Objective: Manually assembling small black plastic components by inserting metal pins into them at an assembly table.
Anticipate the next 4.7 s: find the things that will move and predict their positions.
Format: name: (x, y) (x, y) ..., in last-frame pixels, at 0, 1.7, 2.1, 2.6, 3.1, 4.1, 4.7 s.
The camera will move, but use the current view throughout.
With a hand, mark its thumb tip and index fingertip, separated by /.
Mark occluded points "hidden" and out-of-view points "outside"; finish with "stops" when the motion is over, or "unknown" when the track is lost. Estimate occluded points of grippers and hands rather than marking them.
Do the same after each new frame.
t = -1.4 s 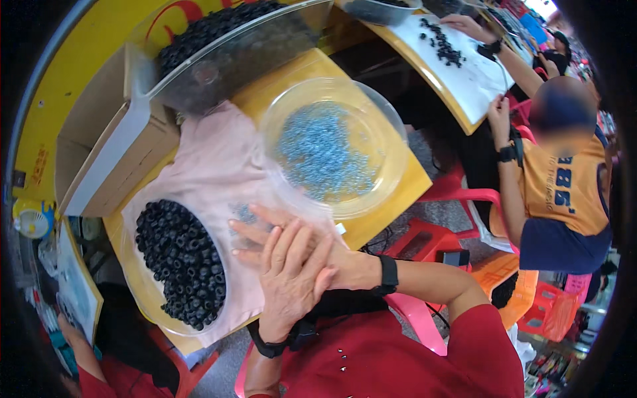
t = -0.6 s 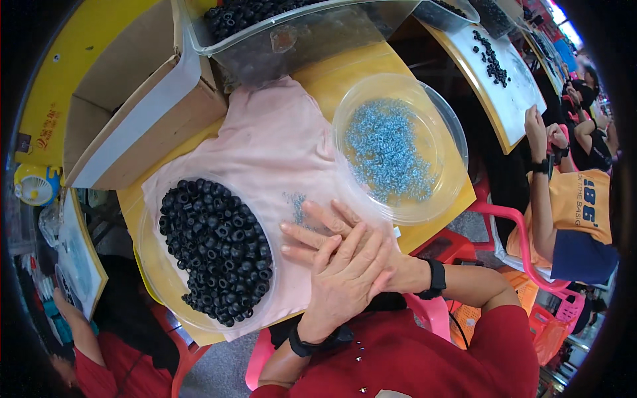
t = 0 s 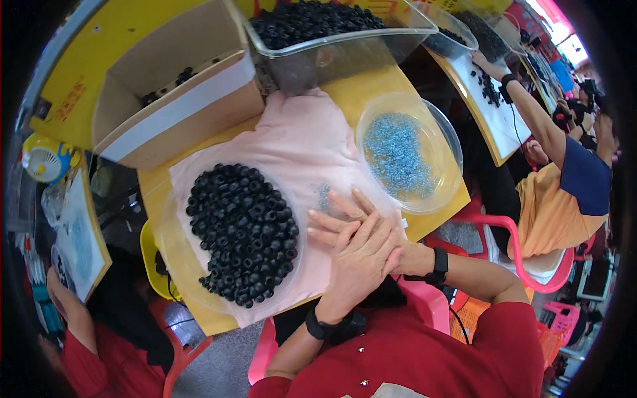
black plastic cord lock: hidden hidden (339, 240) (348, 245) (360, 251) (365, 243) (370, 241)
left hand: (396, 248)/(394, 227) (356, 245)/(333, 210) (335, 249)/(332, 231) (342, 252)/(339, 234) (350, 256)/(351, 242) (363, 252)/(362, 241) (362, 251)/(364, 241)
right hand: (343, 261)/(312, 231) (342, 243)/(335, 189) (371, 240)/(361, 223) (365, 243)/(367, 240) (372, 247)/(379, 242) (372, 244)/(379, 240) (363, 252)/(362, 219)

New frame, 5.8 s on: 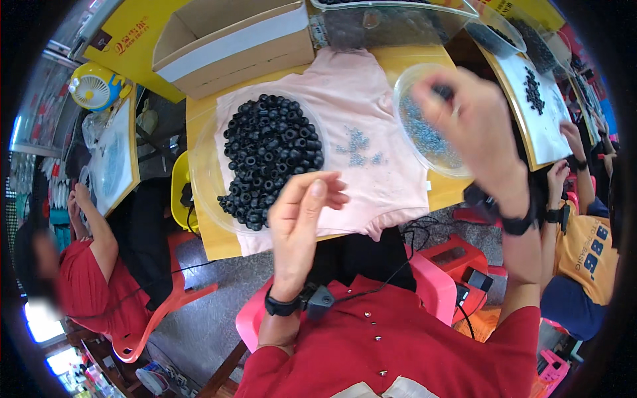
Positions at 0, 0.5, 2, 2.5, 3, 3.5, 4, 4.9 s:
black plastic barrel housing: hidden hidden (361, 197) (370, 201) (343, 224) (314, 249) (321, 261) (356, 250)
left hand: (316, 182)/(336, 177) (290, 141)/(289, 125) (354, 208)/(357, 181) (363, 206)/(373, 184) (348, 208)/(369, 190) (303, 253)/(322, 241) (315, 266)/(329, 255) (348, 255)/(363, 244)
right hand: (415, 98)/(428, 90) (395, 2)/(410, 3) (397, 205)/(399, 192) (389, 209)/(393, 202) (370, 224)/(360, 206) (262, 161)/(257, 152) (250, 160)/(252, 158) (386, 184)/(385, 178)

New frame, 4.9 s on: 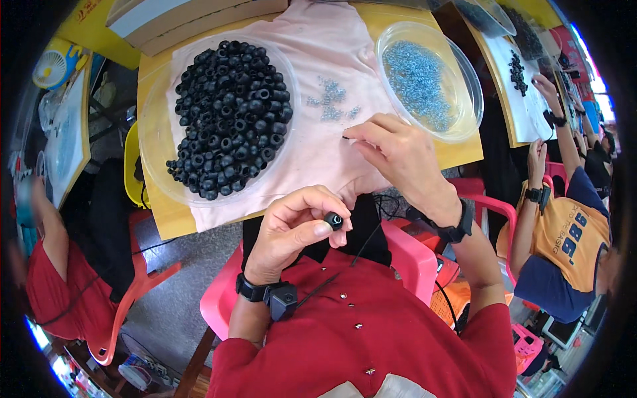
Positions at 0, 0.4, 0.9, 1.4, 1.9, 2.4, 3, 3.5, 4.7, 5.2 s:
black plastic barrel housing: (333, 221) (337, 217) (331, 201) (336, 183) (344, 177) (347, 172) (349, 168) (343, 162) (340, 154) (341, 160)
small black plastic plunger: (345, 137) (346, 131) (348, 133) (353, 164) (355, 172) (357, 162) (355, 158) (351, 152) (346, 147) hidden
left hand: (323, 227)/(340, 214) (329, 221)/(345, 208) (323, 208)/(339, 189) (329, 189)/(334, 175) (340, 185)/(343, 170) (338, 180)/(345, 166) (342, 174)/(345, 166) (334, 166)/(341, 158) (331, 160)/(338, 153) (329, 162)/(338, 155)
right hand: (363, 145)/(362, 139) (352, 136)/(356, 128) (356, 149)/(359, 137) (365, 166)/(360, 162) (363, 178)/(364, 169) (367, 169)/(369, 159) (363, 162)/(366, 158) (359, 159)/(362, 152) (351, 167)/(354, 148) (350, 171)/(355, 156)

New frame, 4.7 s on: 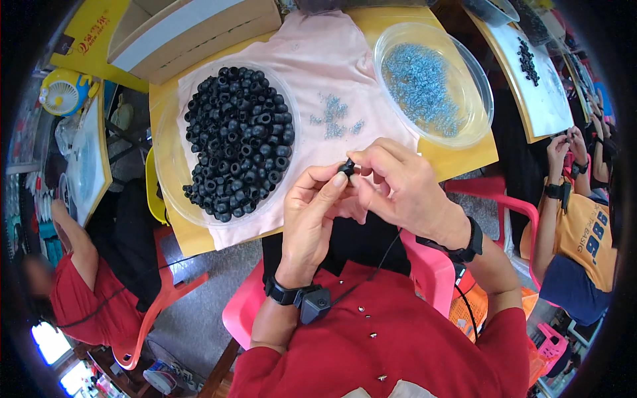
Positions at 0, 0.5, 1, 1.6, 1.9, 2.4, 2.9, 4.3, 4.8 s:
black plastic barrel housing: (345, 169) (348, 174) (355, 176) (368, 184) (359, 194) (375, 136) (391, 55) hidden hidden
left hand: (337, 175)/(344, 168) (336, 178)/(345, 170) (346, 177)/(355, 166) (358, 181)/(371, 179) (352, 193)/(367, 199) (357, 221)/(374, 231) (259, 205)/(294, 195) (248, 153)/(233, 118) (249, 160)/(240, 131)
right hand: (357, 181)/(357, 163) (356, 185)/(359, 170) (366, 186)/(365, 166) (367, 191)/(359, 154) (355, 200)/(369, 184) (360, 230)/(378, 216) (361, 69)/(397, 65) (273, 148)/(260, 119) (268, 147)/(256, 131)

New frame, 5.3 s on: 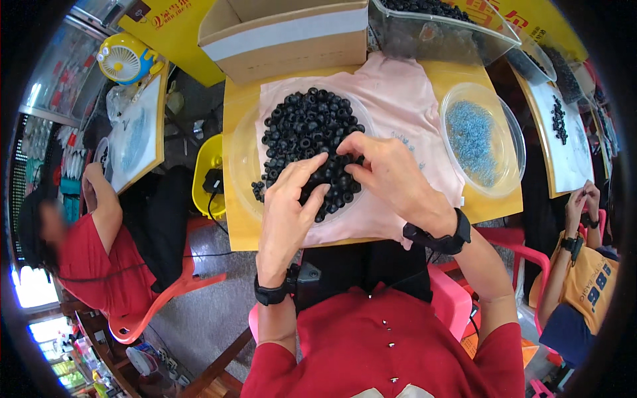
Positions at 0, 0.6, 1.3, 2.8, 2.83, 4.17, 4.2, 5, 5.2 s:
small black plastic plunger: hidden (357, 168) (411, 188) (418, 190) stops
small metal spring: hidden hidden hidden (418, 166) (419, 167) (430, 169) (431, 170) (425, 208) (425, 210)
left hand: (322, 188)/(323, 155) (292, 178)/(289, 157) (332, 175)/(333, 160) (395, 206)/(400, 184) (395, 205)/(400, 182) (414, 175)/(416, 150) (414, 177)/(416, 149) (388, 215)/(393, 194) (389, 204)/(392, 187)
right hand: (353, 168)/(350, 151) (351, 175)/(348, 158) (413, 199)/(415, 189) (426, 173)/(430, 166) (427, 173)/(431, 166) (438, 176)/(440, 168) (438, 176)/(441, 168) (432, 216)/(431, 211) (435, 218)/(435, 210)

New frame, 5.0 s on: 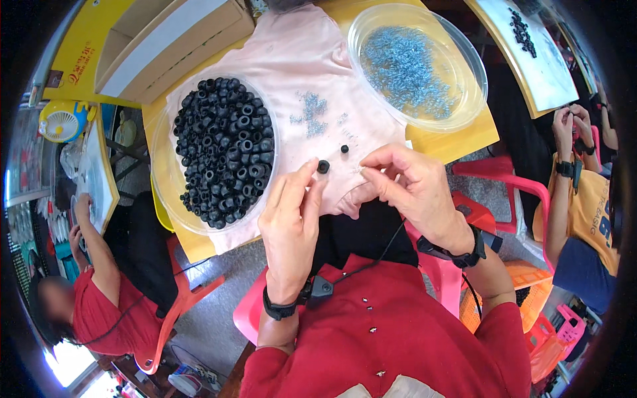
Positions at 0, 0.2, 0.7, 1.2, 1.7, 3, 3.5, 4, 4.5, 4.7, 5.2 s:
black plastic barrel housing: (322, 166) (322, 166) (334, 183) (342, 195) (340, 203) (320, 187) (333, 182) (349, 185) (353, 183) (350, 183) (347, 188)
small black plastic plunger: (344, 149) (344, 149) (344, 149) (344, 149) (344, 149) (352, 158) (354, 172) (355, 185) (358, 181) (365, 177) (353, 186)
small metal spring: (358, 169) (362, 170) (356, 180) (357, 194) hidden hidden hidden hidden hidden hidden hidden
left hand: (317, 188)/(313, 163) (317, 175)/(314, 155) (336, 192)/(324, 170) (342, 205)/(335, 178) (334, 212)/(335, 190) (310, 195)/(314, 177) (324, 189)/(328, 168) (343, 195)/(344, 173) (348, 193)/(346, 170) (347, 194)/(345, 171) (346, 199)/(343, 174)
right hand: (370, 176)/(367, 171) (376, 176)/(375, 166) (367, 187)/(368, 178) (367, 202)/(369, 190) (363, 218)/(354, 199) (359, 165)/(362, 154) (366, 176)/(357, 157) (369, 188)/(357, 173) (373, 186)/(364, 170) (376, 183)/(369, 166) (366, 188)/(359, 172)

